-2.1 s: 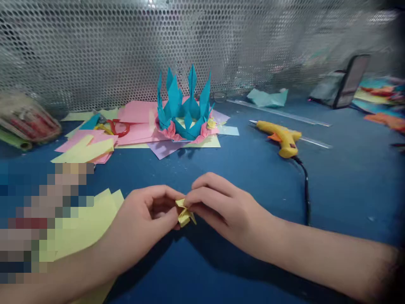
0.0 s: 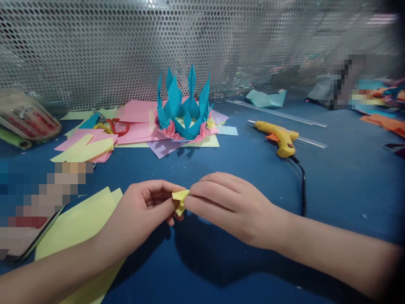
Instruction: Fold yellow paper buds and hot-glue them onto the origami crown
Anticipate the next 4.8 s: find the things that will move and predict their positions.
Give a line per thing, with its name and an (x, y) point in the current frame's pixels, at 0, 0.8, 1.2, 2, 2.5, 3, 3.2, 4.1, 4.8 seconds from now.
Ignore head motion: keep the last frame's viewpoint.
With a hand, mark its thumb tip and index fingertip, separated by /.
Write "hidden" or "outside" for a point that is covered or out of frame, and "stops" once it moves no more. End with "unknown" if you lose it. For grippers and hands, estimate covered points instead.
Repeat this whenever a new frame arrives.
small yellow paper bud: (180, 202) (182, 200) (180, 202) (183, 202) (181, 225) (189, 205) (186, 203) stops
left hand: (187, 202)/(193, 195) (189, 203)/(200, 184) (182, 198)/(189, 179) (183, 188)/(199, 184) (192, 195)/(192, 203) (197, 217)/(201, 199) (190, 197)/(205, 197) (184, 189)/(187, 214) (191, 209)/(204, 215)
right hand: (197, 204)/(188, 207) (198, 197)/(186, 203) (197, 202)/(186, 211) (200, 196)/(188, 206) (199, 217)/(184, 226) (201, 192)/(194, 201) (198, 196)/(192, 207) (195, 197)/(187, 206) (197, 196)/(190, 207)

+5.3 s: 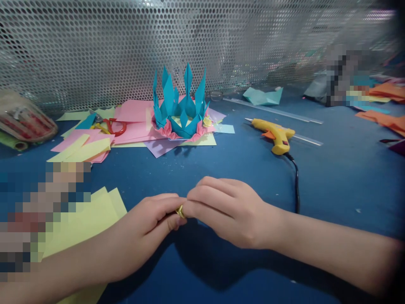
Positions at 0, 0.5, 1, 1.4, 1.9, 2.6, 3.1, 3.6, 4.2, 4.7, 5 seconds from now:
small yellow paper bud: (180, 211) (180, 211) (177, 200) (174, 197) (172, 193) (171, 178) (173, 181) stops
yellow hot glue gun: (273, 133) (273, 133) (273, 133) (273, 133) (273, 133) (291, 83) (242, 109) (223, 137) (221, 137) stops
left hand: (187, 215)/(200, 230) (188, 212)/(193, 229) (183, 205)/(195, 201) (182, 200)/(188, 192) (178, 196)/(185, 188) (174, 176)/(174, 173) (176, 178)/(181, 173) (176, 178)/(182, 175) stops
right hand: (195, 208)/(187, 214) (193, 211)/(185, 216) (191, 196)/(184, 200) (194, 186)/(186, 187) (256, 137)/(283, 146) (276, 116)/(281, 118) (227, 144)/(242, 131) (224, 157)/(237, 150) stops

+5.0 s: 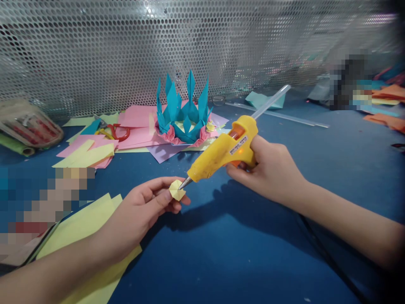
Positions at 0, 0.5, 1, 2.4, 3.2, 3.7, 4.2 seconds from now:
small yellow paper bud: (177, 190) (177, 190) (177, 190) (178, 194) (178, 195) (171, 185) (169, 182)
yellow hot glue gun: (227, 149) (227, 148) (227, 149) (232, 152) (235, 153) (236, 143) (271, 134)
left hand: (180, 186)/(187, 184) (180, 185)/(186, 183) (180, 186)/(185, 183) (184, 190)/(181, 186) (185, 193)/(181, 185) (174, 183)/(173, 176) (173, 183)/(169, 183)
right hand: (231, 163)/(241, 157) (233, 163)/(242, 157) (233, 162)/(243, 159) (236, 160)/(248, 162) (239, 158)/(248, 164) (242, 147)/(246, 140) (255, 139)/(284, 141)

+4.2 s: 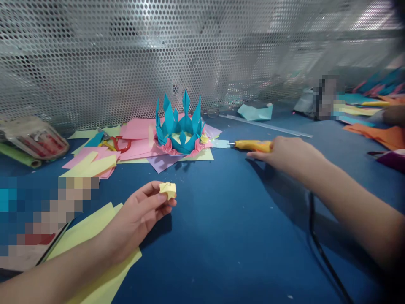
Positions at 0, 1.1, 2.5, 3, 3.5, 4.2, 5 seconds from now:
small yellow paper bud: (168, 190) (195, 185) (213, 150) (223, 139) (212, 146) (209, 149) (209, 150)
teal origami crown with flowers: (179, 133) (179, 133) (178, 137) (175, 136) (172, 135) (177, 137) (179, 141)
left hand: (171, 191)/(168, 191) (207, 188)/(197, 193) (214, 108)/(209, 113) unknown
right hand: (245, 150)/(270, 152) (222, 200)/(202, 195) (216, 151)/(213, 156) (228, 140)/(225, 149) (218, 146)/(217, 154) (211, 150)/(210, 156) (211, 155)/(212, 161)

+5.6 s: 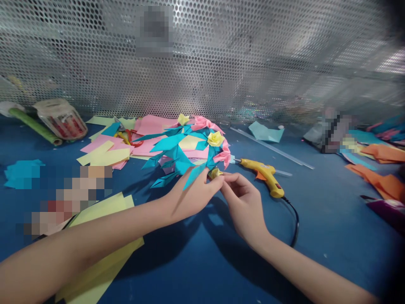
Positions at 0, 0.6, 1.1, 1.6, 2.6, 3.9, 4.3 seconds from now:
small yellow paper bud: (214, 174) (213, 176) (211, 175) (208, 168) (188, 143) (221, 192) (220, 192)
teal origami crown with flowers: (193, 153) (192, 154) (191, 152) (191, 146) (185, 156) (219, 163) (220, 163)
left hand: (220, 175)/(212, 186) (220, 179)/(217, 180) (228, 177)/(209, 185) (216, 170)/(210, 175) (197, 138)/(192, 146) (231, 200)/(232, 198) (231, 200)/(233, 198)
right hand: (216, 178)/(219, 183) (215, 182)/(216, 176) (214, 184)/(215, 176) (218, 184)/(228, 179) (218, 179)/(217, 177) (215, 206)/(222, 190) (213, 207)/(221, 192)

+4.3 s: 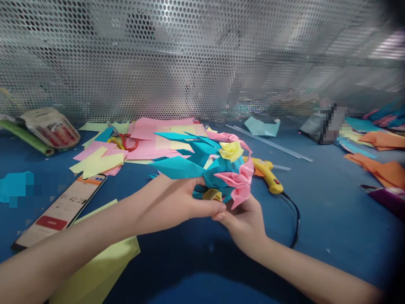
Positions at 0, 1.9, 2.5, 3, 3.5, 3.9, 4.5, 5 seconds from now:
small yellow paper bud: (213, 195) (190, 200) (190, 200) (190, 199) (196, 193) (204, 191) (206, 196) (208, 201)
teal origami crown with flowers: (211, 165) (201, 164) (201, 165) (201, 165) (202, 163) (205, 161) (208, 165) (211, 168)
left hand: (224, 204)/(226, 201) (194, 202)/(200, 205) (193, 201)/(193, 204) (193, 201)/(199, 205) (206, 195)/(207, 194) (214, 204)/(206, 199) (217, 207)/(211, 202) (223, 215)/(217, 209)
right hand: (205, 212)/(215, 195) (232, 177)/(210, 179) (233, 179)/(211, 177) (235, 179)/(211, 172) (242, 190)/(206, 171) (201, 208)/(206, 184) (211, 204)/(215, 199) (205, 224)/(206, 198)

